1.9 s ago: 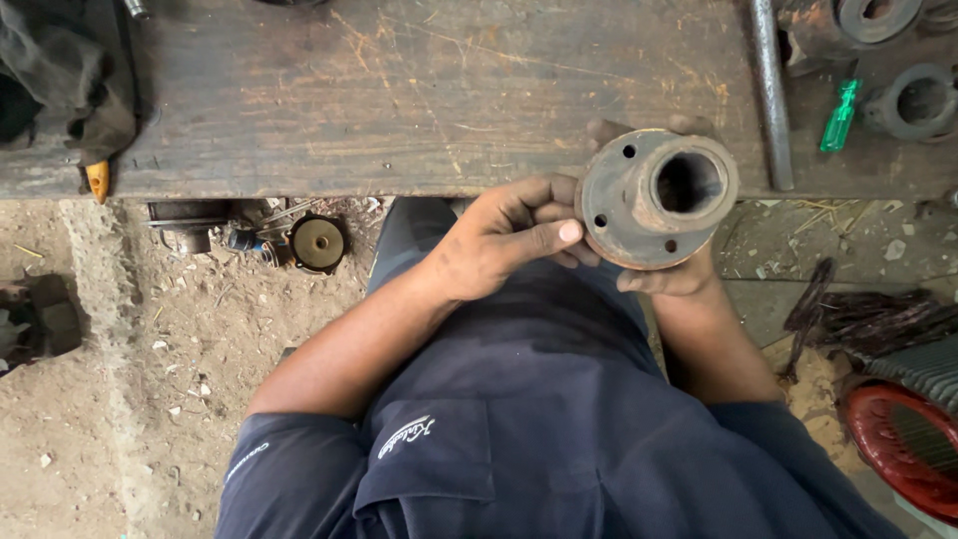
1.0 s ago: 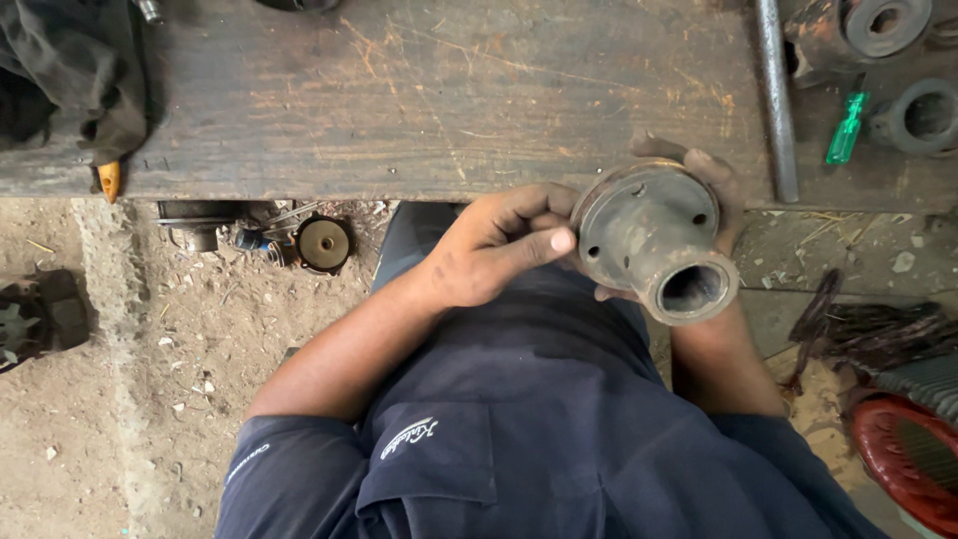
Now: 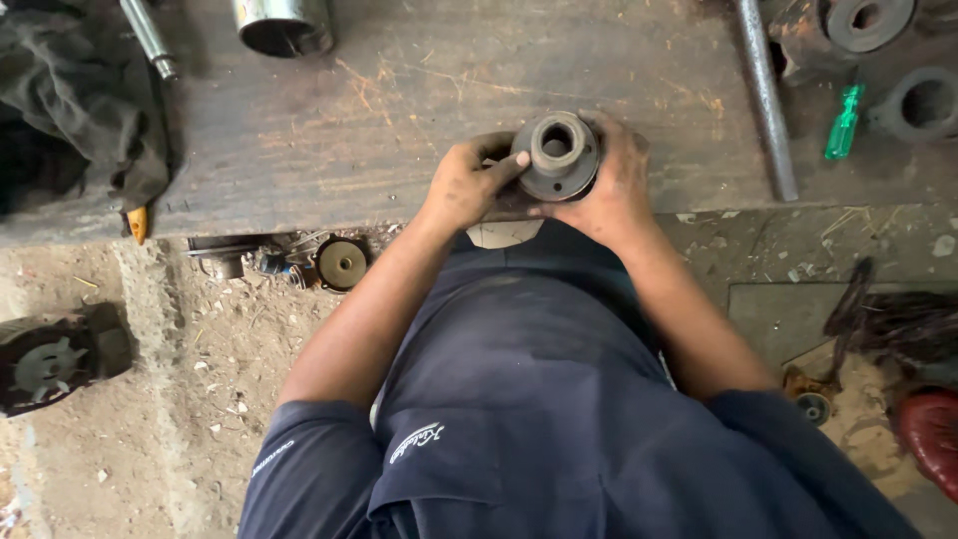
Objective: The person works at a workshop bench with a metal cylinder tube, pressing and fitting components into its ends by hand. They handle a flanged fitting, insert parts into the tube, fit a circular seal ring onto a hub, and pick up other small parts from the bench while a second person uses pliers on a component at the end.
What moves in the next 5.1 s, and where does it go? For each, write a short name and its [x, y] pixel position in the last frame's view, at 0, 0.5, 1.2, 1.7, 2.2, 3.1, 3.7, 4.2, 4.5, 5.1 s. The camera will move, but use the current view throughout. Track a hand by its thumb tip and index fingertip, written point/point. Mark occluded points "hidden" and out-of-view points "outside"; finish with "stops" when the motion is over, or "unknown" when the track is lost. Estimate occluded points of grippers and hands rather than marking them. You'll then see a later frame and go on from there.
thin seal ring: hidden hidden hidden hidden [540, 164] [545, 170] [552, 140] [493, 145] [448, 148] [427, 152]
left hand: [525, 159]/[522, 137] [522, 164]/[515, 142] [513, 163]/[505, 140] [512, 147]/[507, 129] [505, 170]/[495, 140] [512, 171]/[509, 145] [503, 164]/[505, 145] [458, 165]/[451, 150] [427, 172]/[412, 159] [415, 158]/[395, 145]
right hand: [533, 212]/[589, 115] [534, 215]/[573, 123] [589, 162]/[588, 145] [582, 154]/[581, 141] [578, 162]/[584, 137] [585, 161]/[587, 126] [600, 136]/[610, 86] [484, 149]/[469, 113] [469, 145]/[454, 119] [456, 137]/[450, 122]

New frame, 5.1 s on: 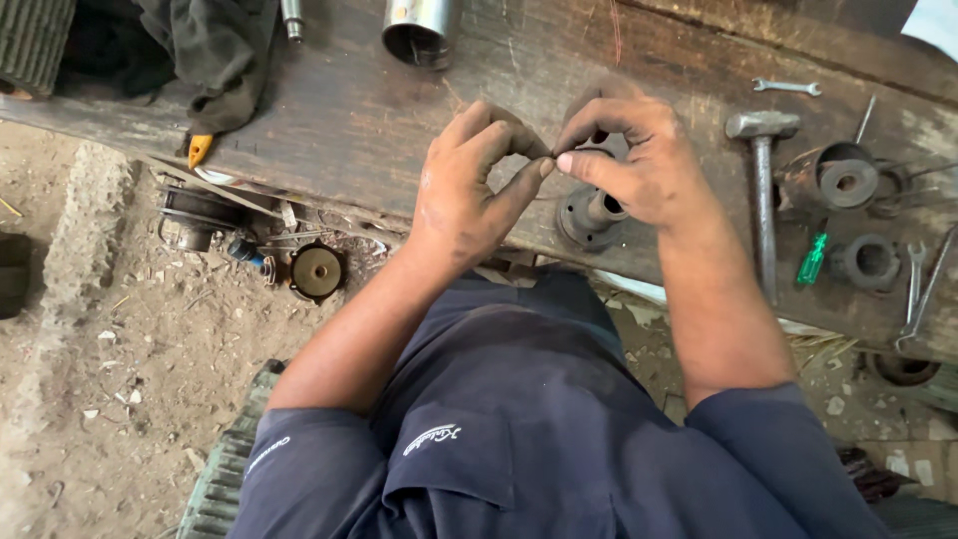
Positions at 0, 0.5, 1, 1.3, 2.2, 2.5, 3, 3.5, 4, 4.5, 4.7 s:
thin seal ring: [548, 168] [547, 177] [555, 174] [554, 179] [571, 161] [563, 175] [561, 167] [583, 155] [599, 155] [641, 154] hidden
left hand: [543, 168]/[533, 153] [546, 161]/[536, 142] [549, 150]/[543, 139] [556, 143]/[546, 136] [537, 143]/[527, 136] [559, 156]/[552, 146] [556, 162]/[548, 153] [537, 164]/[528, 140] [534, 168]/[536, 173] [530, 183]/[535, 174] [511, 199]/[518, 185]
right hand: [571, 165]/[570, 153] [576, 151]/[578, 139] [590, 151]/[597, 141] [579, 157]/[588, 145] [606, 147]/[614, 136] [589, 162]/[601, 148] [586, 172]/[598, 155] [617, 172]/[628, 164] [635, 198]/[641, 210] [679, 186]/[698, 184] [803, 186]/[826, 187]

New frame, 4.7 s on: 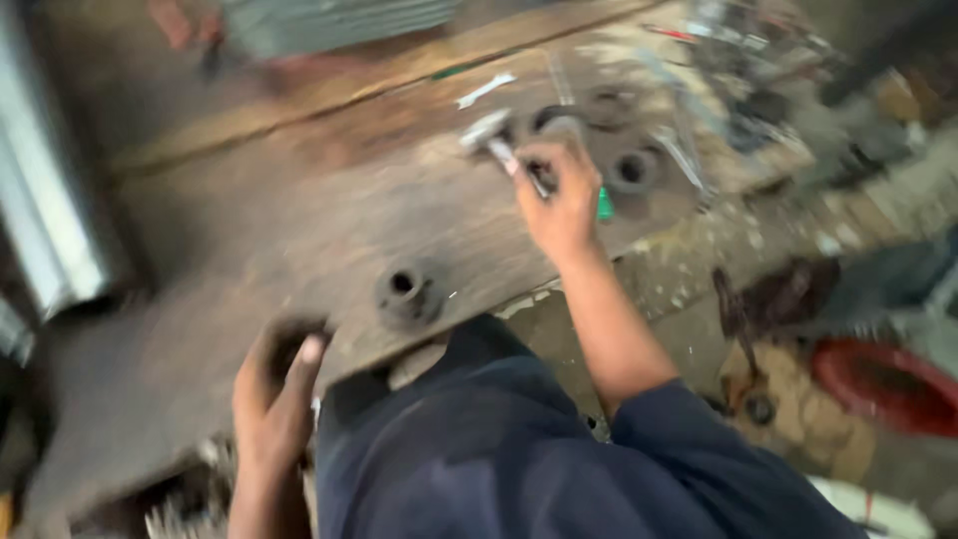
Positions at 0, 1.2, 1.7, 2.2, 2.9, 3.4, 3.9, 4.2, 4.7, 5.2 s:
flanged metal hub: [407, 293] [407, 293] [407, 293] [407, 293] [407, 293] [405, 272] [428, 251] stops
perforated strainer sleeve: [632, 171] [632, 171] [632, 171] [632, 171] [632, 171] [632, 171] [632, 171] [632, 171] [604, 206] [464, 289]
left hand: [314, 345]/[317, 325] [297, 341]/[290, 327] [295, 342]/[286, 329] [296, 332]/[287, 318] [381, 319]/[350, 282] [368, 343]/[344, 309] [369, 332]/[350, 303] [370, 342]/[356, 309] [383, 337]/[372, 306] [454, 340]/[410, 284]

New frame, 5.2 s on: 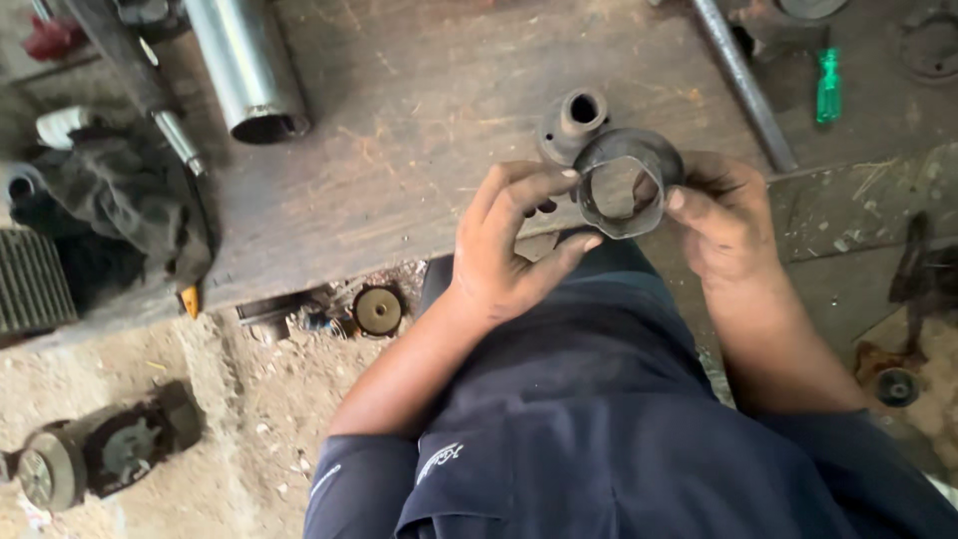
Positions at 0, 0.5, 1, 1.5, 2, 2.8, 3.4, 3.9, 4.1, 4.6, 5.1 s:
perforated strainer sleeve: [627, 181] [577, 197] [580, 214] [591, 226] [593, 202] [598, 197] [592, 199] [650, 163] [848, 79] [937, 7] [900, 4]
shiny steel cylinder tube: [247, 66] [247, 66] [247, 66] [247, 66] [247, 66] [247, 66] [247, 66] [247, 66] [247, 66] [247, 66] outside
left hand: [601, 241]/[567, 163] [594, 260]/[539, 151] [574, 267]/[556, 183] [578, 274]/[569, 197] [559, 239]/[525, 211] [571, 241]/[552, 227] [560, 223]/[551, 224] [483, 219]/[482, 208] [455, 211]/[444, 192] [295, 115]/[230, 93] [371, 70]/[276, 9]
right hand: [675, 197]/[656, 174] [616, 222]/[633, 201] [609, 301]/[623, 144] [583, 273]/[602, 175] [578, 261]/[605, 150] [577, 239]/[614, 143] [574, 243]/[608, 147] [623, 217]/[678, 119] [797, 126]/[926, 44] [916, 15]/[941, 34] [402, 145]/[377, 65]

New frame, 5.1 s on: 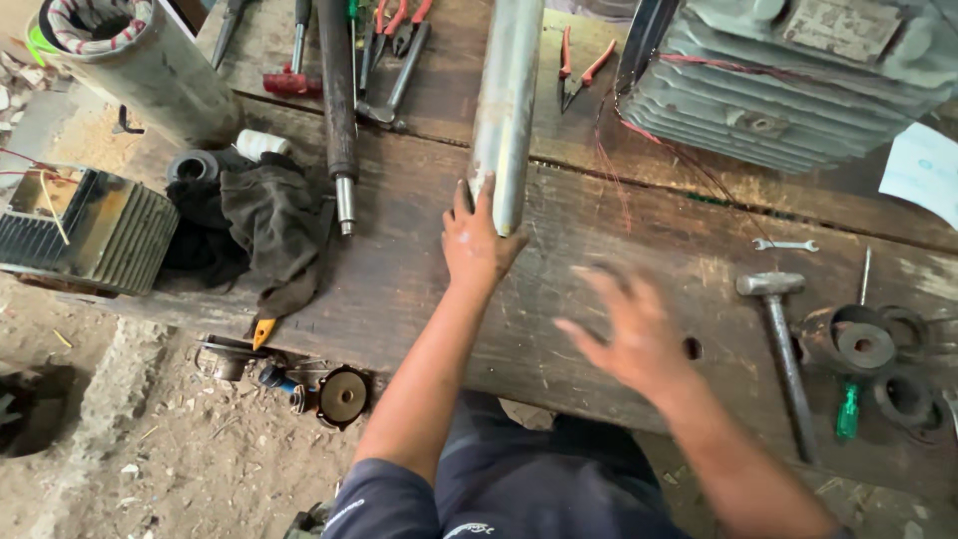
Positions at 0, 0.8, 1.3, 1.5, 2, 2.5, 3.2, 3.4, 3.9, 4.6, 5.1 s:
shiny steel cylinder tube: [506, 108] [495, 97] [515, 42] [572, 57] [577, 70] [583, 98] hidden hidden hidden hidden hidden
left hand: [526, 242]/[488, 175] [522, 237]/[488, 175] [522, 254]/[482, 190] [510, 247]/[468, 195] [506, 234]/[461, 189] [504, 234]/[461, 192] [655, 395]/[606, 372] [734, 480]/[679, 462] outside outside outside
right hand: [563, 326]/[584, 272] [508, 189]/[520, 172] [600, 287]/[603, 267] [686, 328]/[685, 311] [814, 401]/[823, 379] [906, 416]/[911, 391] [751, 463]/[724, 434] [711, 422]/[690, 410] outside outside outside

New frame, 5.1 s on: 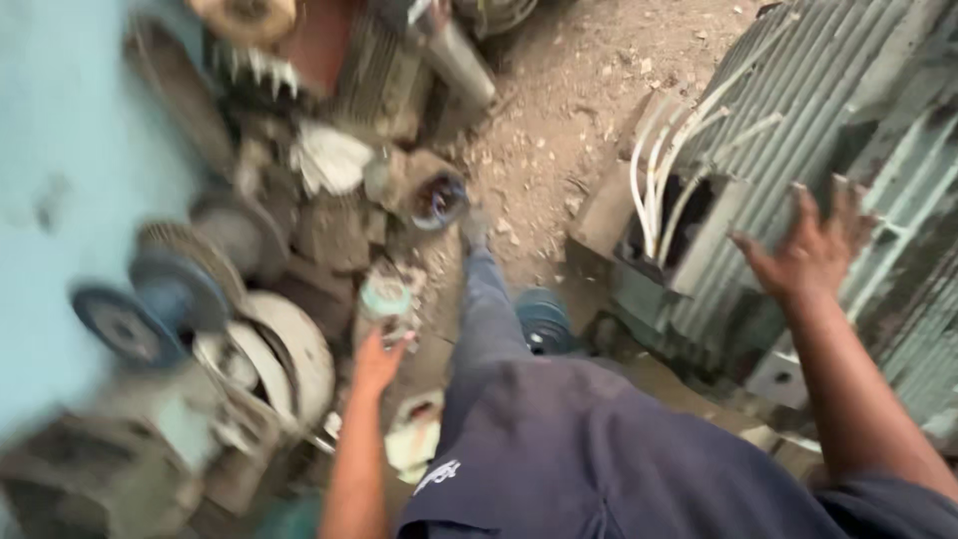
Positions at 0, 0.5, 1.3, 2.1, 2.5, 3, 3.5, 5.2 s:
left hand: [411, 336]/[390, 319] [502, 140]/[497, 118] outside outside outside outside outside outside
right hand: [734, 243]/[796, 197] [714, 263]/[781, 219] outside outside outside outside outside outside

